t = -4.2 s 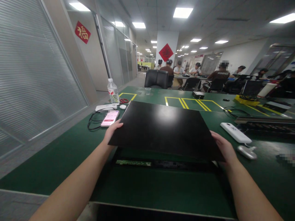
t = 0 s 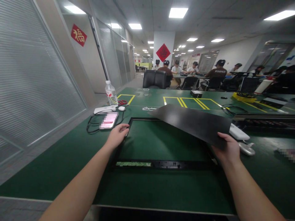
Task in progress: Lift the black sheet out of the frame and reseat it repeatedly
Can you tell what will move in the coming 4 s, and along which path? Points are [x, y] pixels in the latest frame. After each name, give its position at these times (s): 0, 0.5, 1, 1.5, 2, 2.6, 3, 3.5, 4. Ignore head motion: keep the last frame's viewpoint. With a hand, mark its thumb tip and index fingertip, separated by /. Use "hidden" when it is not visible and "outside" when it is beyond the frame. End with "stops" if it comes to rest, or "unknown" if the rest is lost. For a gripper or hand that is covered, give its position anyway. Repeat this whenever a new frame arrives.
black glossy sheet: [196, 123] [180, 128] [168, 132] [159, 130] [154, 129] [160, 134] [161, 134] stops
left hand: [129, 129]/[129, 127] [124, 124]/[127, 123] [124, 126]/[129, 124] [120, 125]/[123, 120] [121, 124]/[124, 119] [127, 127]/[128, 122] [129, 128]/[130, 123] stops
right hand: [217, 133]/[217, 131] [216, 136]/[215, 131] [209, 137]/[207, 134] [200, 139]/[194, 133] [203, 137]/[201, 132] [206, 138]/[207, 135] [206, 138]/[207, 136] stops

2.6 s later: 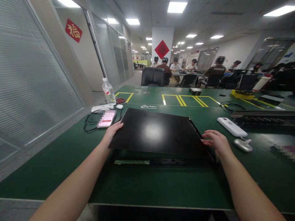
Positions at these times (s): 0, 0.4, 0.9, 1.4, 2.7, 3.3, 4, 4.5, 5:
left hand: [125, 125]/[126, 120] [127, 126]/[128, 121] [128, 127]/[129, 123] [129, 127]/[130, 123] [128, 127]/[128, 123] [127, 127]/[127, 123] [129, 128]/[127, 125] [129, 128]/[127, 125] [130, 131]/[127, 127]
right hand: [204, 135]/[206, 132] [204, 135]/[205, 133] [205, 135]/[205, 133] [203, 136]/[203, 134] [202, 136]/[201, 136] stops

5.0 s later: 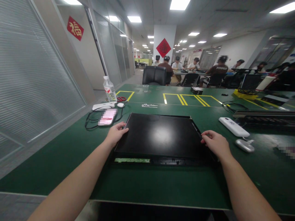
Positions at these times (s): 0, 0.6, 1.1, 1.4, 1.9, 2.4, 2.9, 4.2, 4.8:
left hand: [131, 129]/[128, 126] [130, 133]/[128, 129] [128, 132]/[129, 129] [128, 132]/[128, 128] [129, 132]/[129, 127] [124, 131]/[122, 129] [126, 133]/[120, 137] [125, 125]/[120, 128] [126, 124]/[122, 125]

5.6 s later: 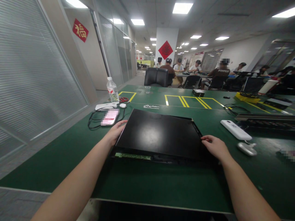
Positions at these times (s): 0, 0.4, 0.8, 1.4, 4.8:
left hand: [131, 124]/[128, 121] [131, 125]/[132, 123] [131, 122]/[132, 121] [132, 124]/[132, 117] [126, 133]/[129, 129]

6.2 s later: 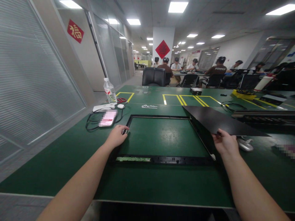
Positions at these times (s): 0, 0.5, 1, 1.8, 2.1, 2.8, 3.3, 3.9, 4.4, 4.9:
black glossy sheet: [220, 121] [199, 122] [176, 122] [153, 127] [155, 128] [160, 131] stops
left hand: [125, 134]/[129, 130] [126, 130]/[127, 126] [119, 117]/[129, 120] [117, 119]/[120, 114] [121, 120]/[123, 116] [127, 123]/[127, 120] [129, 124]/[129, 122] stops

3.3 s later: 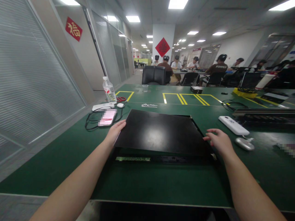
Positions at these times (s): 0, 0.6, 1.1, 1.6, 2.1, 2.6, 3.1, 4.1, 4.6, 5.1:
right hand: [206, 134]/[206, 131] [205, 135]/[204, 133] [205, 136]/[203, 133] [205, 135]/[203, 135] stops

